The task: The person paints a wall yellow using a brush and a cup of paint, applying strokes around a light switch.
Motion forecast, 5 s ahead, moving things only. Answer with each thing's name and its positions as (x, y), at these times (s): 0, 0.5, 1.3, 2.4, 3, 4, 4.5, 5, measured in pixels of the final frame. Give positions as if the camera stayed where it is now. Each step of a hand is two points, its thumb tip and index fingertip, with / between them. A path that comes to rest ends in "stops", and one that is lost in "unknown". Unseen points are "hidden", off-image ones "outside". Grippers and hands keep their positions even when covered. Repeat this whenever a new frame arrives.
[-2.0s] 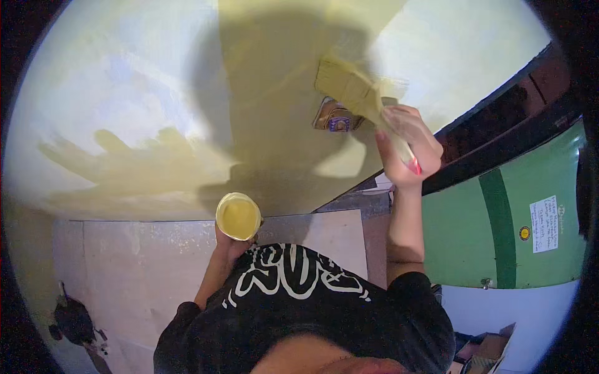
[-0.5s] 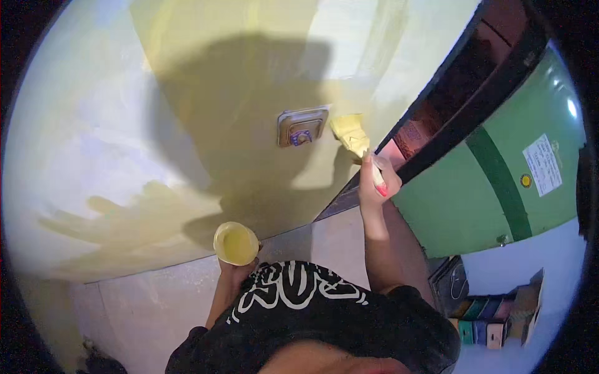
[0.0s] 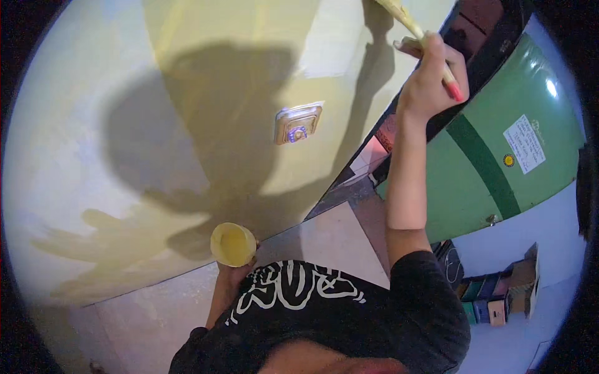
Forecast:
paintbrush with red-tipped handle: (416, 33) (358, 133) (350, 114) (345, 22) (369, 86) (412, 41) (284, 132) (344, 204)
plastic cup of yellow paint: (233, 245) (227, 245) (221, 242) (227, 243) (223, 246) (222, 260) (259, 267) (283, 271)
left hand: (223, 240)/(240, 232) (224, 245)/(237, 237) (221, 242)/(232, 235) (212, 234)/(232, 231) (204, 236)/(224, 233) (230, 259)/(234, 242) (249, 261)/(263, 251) (255, 264)/(275, 254)
right hand: (434, 39)/(425, 42) (369, 144)/(370, 141) (375, 124)/(371, 130) (392, 37)/(384, 45) (404, 101)/(401, 101) (397, 50)/(420, 22) (310, 172)/(295, 150) (358, 221)/(362, 206)

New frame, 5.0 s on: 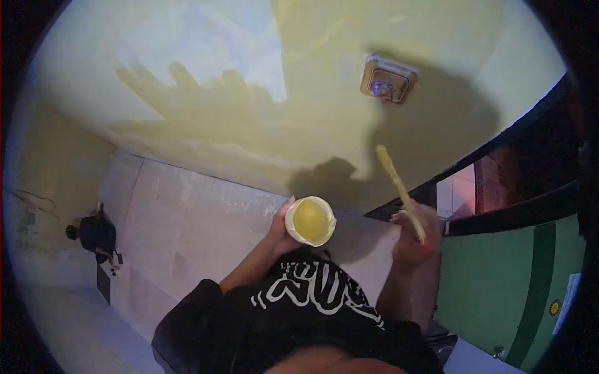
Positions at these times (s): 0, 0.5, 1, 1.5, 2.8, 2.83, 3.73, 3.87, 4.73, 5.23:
paintbrush with red-tipped handle: (400, 187) (397, 217) (386, 253) (357, 221) (346, 222) (346, 222) (343, 213) (345, 213) (380, 199) (515, 120)
plastic cup of yellow paint: (310, 222) (319, 209) (330, 225) (319, 211) (311, 206) (311, 205) (314, 208) (316, 208) (322, 196) (308, 190)
left hand: (292, 199)/(315, 202) (296, 180)/(325, 188) (312, 190)/(339, 202) (292, 177)/(320, 178) (284, 180)/(307, 174) (283, 179)/(307, 174) (303, 189)/(322, 191) (302, 189)/(324, 192) (304, 185)/(323, 188) (294, 184)/(310, 183)
right hand: (401, 212)/(414, 202) (434, 241)/(428, 224) (401, 267)/(405, 254) (361, 220)/(369, 223) (339, 216)/(352, 222) (339, 216)/(351, 222) (355, 217)/(358, 221) (357, 216)/(361, 220) (408, 209)/(399, 205) (525, 145)/(525, 136)

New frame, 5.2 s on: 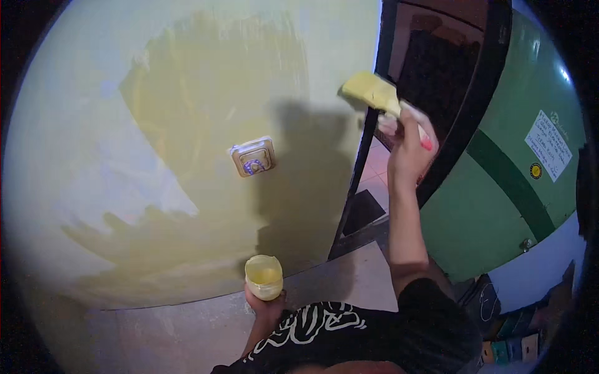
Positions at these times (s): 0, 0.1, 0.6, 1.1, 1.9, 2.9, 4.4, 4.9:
paintbrush with red-tipped handle: (385, 101) (384, 67) (367, 71) (393, 86) (389, 102) (388, 99) (353, 46) (352, 128)
plastic cup of yellow paint: (264, 278) (259, 279) (262, 280) (274, 279) (272, 279) (275, 282) (265, 271) (264, 265)
left hand: (250, 279)/(262, 272) (247, 281)/(258, 273) (249, 281)/(260, 274) (255, 279)/(270, 270) (251, 279)/(267, 269) (255, 279)/(275, 271) (251, 264)/(269, 259) (246, 256)/(267, 253)
right hand: (405, 112)/(401, 105) (408, 78)/(404, 73) (387, 79)/(384, 85) (410, 91)/(407, 98) (410, 100)/(406, 115) (407, 96)/(404, 111) (376, 51)/(384, 67) (371, 124)/(375, 139)

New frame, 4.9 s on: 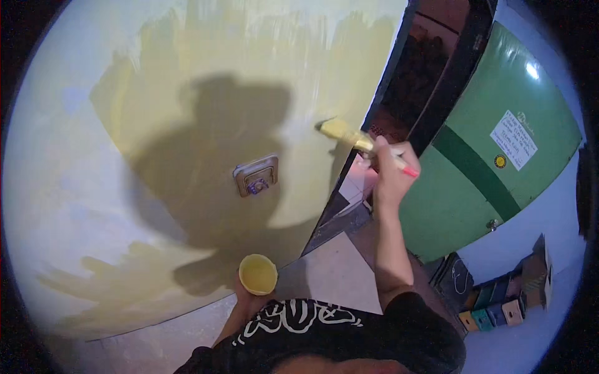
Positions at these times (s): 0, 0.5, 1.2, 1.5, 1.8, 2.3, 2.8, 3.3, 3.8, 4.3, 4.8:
paintbrush with red-tipped handle: (360, 141) (355, 106) (369, 113) (345, 176) (373, 114) (342, 182) (334, 132) (340, 193) (302, 260) (280, 269) (270, 279)
plastic cup of yellow paint: (257, 275) (243, 277) (244, 280) (250, 277) (242, 271) (239, 269) (240, 268) (253, 266) (263, 270) (259, 275) (260, 298)
left hand: (237, 269)/(258, 263) (230, 271)/(244, 268) (232, 274)/(245, 268) (234, 269)/(251, 264) (230, 267)/(246, 262) (229, 267)/(244, 260) (225, 261)/(241, 257) (232, 258)/(251, 253) (231, 255)/(254, 251) (215, 270)/(234, 259) (220, 309)/(231, 291)
right hand: (380, 138)/(382, 152) (375, 112)/(376, 123) (385, 122)/(385, 127) (359, 181)/(359, 186) (388, 126)/(388, 136) (354, 184)/(355, 194) (344, 139)/(349, 151) (355, 196)/(357, 202) (323, 264)/(319, 256) (294, 272)/(288, 265) (281, 281)/(274, 273)

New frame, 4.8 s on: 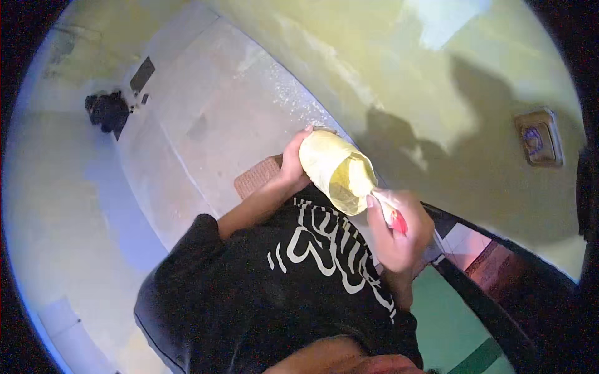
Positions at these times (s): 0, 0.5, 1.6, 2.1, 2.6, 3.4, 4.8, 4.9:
paintbrush with red-tipped handle: (370, 190) (375, 196) (367, 206) (388, 220) (393, 228) (384, 226) (402, 231) (403, 235)
plastic cup of yellow paint: (337, 171) (340, 165) (335, 170) (355, 180) (351, 188) (346, 183) (378, 200) (379, 203)
left hand: (308, 127)/(335, 134) (314, 113)/(345, 122) (322, 119)/(350, 132) (350, 145)/(372, 164) (361, 198)/(372, 182) (352, 206)/(364, 192) (377, 178)/(391, 192) (377, 180)/(392, 195)
right hand: (370, 203)/(380, 193) (368, 206)/(381, 195) (371, 214)/(379, 214) (400, 241)/(401, 236) (408, 242)/(403, 245) (401, 238)/(395, 239) (416, 242)/(410, 236) (417, 246)/(411, 240)

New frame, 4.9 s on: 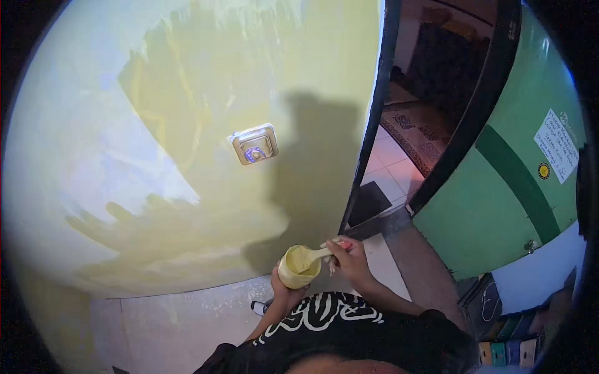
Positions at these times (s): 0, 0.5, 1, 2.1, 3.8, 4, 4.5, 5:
paintbrush with red-tipped handle: (317, 254) (319, 256) (321, 246) (183, 105) (231, 164) (219, 149) (254, 220) (255, 201)
plastic cup of yellow paint: (299, 266) (299, 272) (287, 276) (227, 272) (234, 272) (238, 274) (236, 275) (237, 279)
left hand: (279, 263)/(297, 254) (276, 269)/(294, 262) (266, 278)/(281, 269) (210, 272)/(225, 264) (212, 269)/(229, 261) (217, 272)/(234, 266) stops
right hand: (329, 243)/(325, 247) (339, 240)/(332, 248) (343, 239)/(337, 240) (214, 129)/(185, 111) (253, 201)/(237, 191) (238, 176)/(225, 166) (270, 242)/(261, 233) (264, 222)/(259, 213)

